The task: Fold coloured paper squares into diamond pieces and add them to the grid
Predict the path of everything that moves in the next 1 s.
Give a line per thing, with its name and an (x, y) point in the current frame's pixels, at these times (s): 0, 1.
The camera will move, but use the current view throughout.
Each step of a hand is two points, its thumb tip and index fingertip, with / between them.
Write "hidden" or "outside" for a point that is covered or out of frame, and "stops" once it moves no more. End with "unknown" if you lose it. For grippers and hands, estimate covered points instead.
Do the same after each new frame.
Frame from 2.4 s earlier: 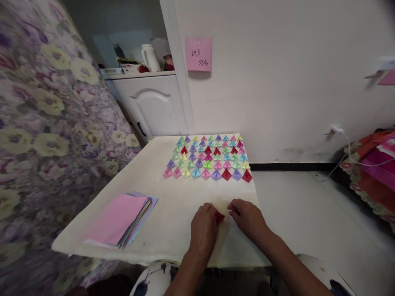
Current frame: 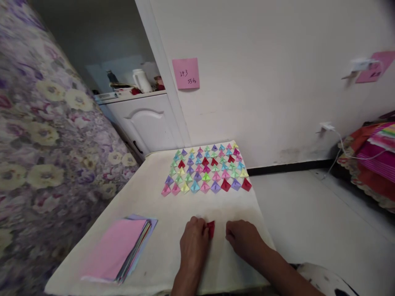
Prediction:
right hand: (232, 235)/(231, 237) (222, 236)/(223, 241)

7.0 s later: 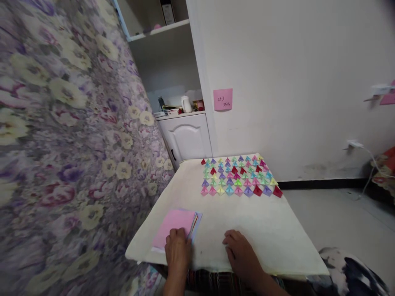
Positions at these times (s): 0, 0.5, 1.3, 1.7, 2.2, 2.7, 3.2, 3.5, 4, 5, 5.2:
pink paper square: (175, 225) (175, 225) (175, 225) (174, 226) (177, 224) (242, 240) (253, 223) (253, 225) (252, 218) stops
left hand: (187, 238)/(185, 232) (188, 238)/(185, 233) (185, 237)/(183, 233) (180, 236)/(183, 234) (182, 231)/(186, 229) (250, 266)/(250, 264) (231, 247)/(234, 239) (237, 227)/(236, 220) (239, 215)/(225, 207) (250, 224)/(245, 216) (248, 223)/(247, 220)
right hand: (232, 249)/(225, 246) (233, 250)/(225, 248) (232, 251)/(224, 248) (232, 251)/(224, 248) (230, 250)/(224, 249) (257, 228)/(251, 236) (269, 229)/(264, 223) (269, 226)/(263, 221) (268, 211)/(263, 198) (272, 218)/(265, 211) (271, 218)/(265, 213)

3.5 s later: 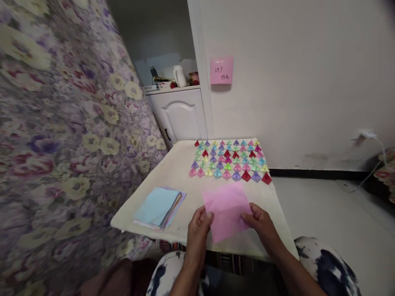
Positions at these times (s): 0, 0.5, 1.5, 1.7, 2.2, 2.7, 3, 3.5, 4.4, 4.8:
pink paper square: (228, 211) (231, 203) (234, 202) (234, 203) (235, 206) (238, 217) (239, 217) (241, 208) (228, 200) (226, 203)
left hand: (209, 213)/(212, 205) (214, 201)/(204, 192) (224, 210)/(222, 202) (223, 210)/(222, 206) (222, 208)/(223, 209) (221, 207)/(221, 206) (223, 208)/(219, 202) (218, 205)/(213, 201) (229, 206)/(228, 200) (230, 207)/(227, 200)
right hand: (242, 215)/(239, 208) (245, 200)/(245, 185) (248, 207)/(243, 199) (248, 207)/(242, 200) (247, 205)/(245, 206) (246, 209)/(245, 208) (246, 212)/(246, 210) (248, 205)/(249, 205) (247, 212)/(240, 214) (244, 208)/(242, 199)

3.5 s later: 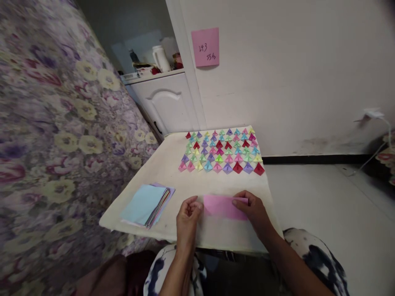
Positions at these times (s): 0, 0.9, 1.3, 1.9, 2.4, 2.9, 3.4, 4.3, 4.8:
pink paper square: (224, 207) (209, 201) (208, 204) (212, 207) (208, 206) (209, 206) (212, 205) (210, 203) (209, 203)
left hand: (201, 204)/(198, 199) (211, 206)/(212, 198) (213, 207)/(212, 198) (218, 209)/(217, 203) (214, 208)/(212, 202) (216, 209)/(218, 210) (218, 209)/(227, 221) (219, 210)/(221, 221) (215, 208)/(219, 222)
right hand: (234, 202)/(235, 202) (232, 211)/(224, 213) (229, 207)/(228, 196) (229, 207)/(229, 207) (235, 208)/(228, 200) (230, 214)/(223, 211) (229, 207)/(232, 209) (232, 206)/(234, 196) (238, 202)/(238, 195)

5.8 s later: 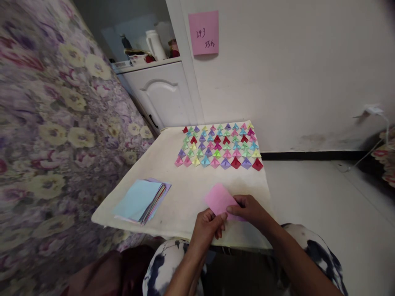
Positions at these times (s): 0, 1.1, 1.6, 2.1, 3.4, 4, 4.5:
pink paper square: (222, 201) (222, 209) (222, 213) (222, 213) (222, 214) (224, 217) (222, 213)
left hand: (227, 212)/(223, 223) (213, 203)/(218, 206) (213, 204)/(214, 198) (211, 204)/(210, 195) (213, 206)/(212, 204) (222, 210)/(223, 208) (219, 208)/(216, 212)
right hand: (227, 209)/(232, 213) (225, 217)/(225, 218) (224, 220)/(225, 222) (224, 220)/(224, 222) (223, 219)/(224, 219) (226, 221)/(225, 217) (226, 218)/(226, 211)

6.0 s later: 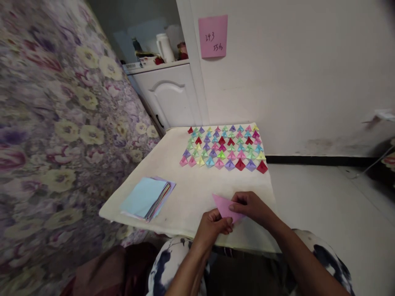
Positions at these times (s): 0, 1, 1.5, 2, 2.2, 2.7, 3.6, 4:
pink paper square: (227, 208) (223, 175) stops
left hand: (234, 217)/(233, 221) (224, 176)/(225, 178) (222, 174)/(223, 175) (222, 175)/(223, 178) (222, 175)/(223, 178) (219, 175)/(221, 178) (225, 178)/(227, 179) (226, 178)/(227, 177)
right hand: (230, 208)/(235, 210) (230, 176)/(231, 175) (228, 173)/(229, 174) (225, 176)/(226, 177) (225, 174)/(228, 178) (238, 172)/(233, 166) (236, 174)/(232, 172) (235, 176)/(231, 174)

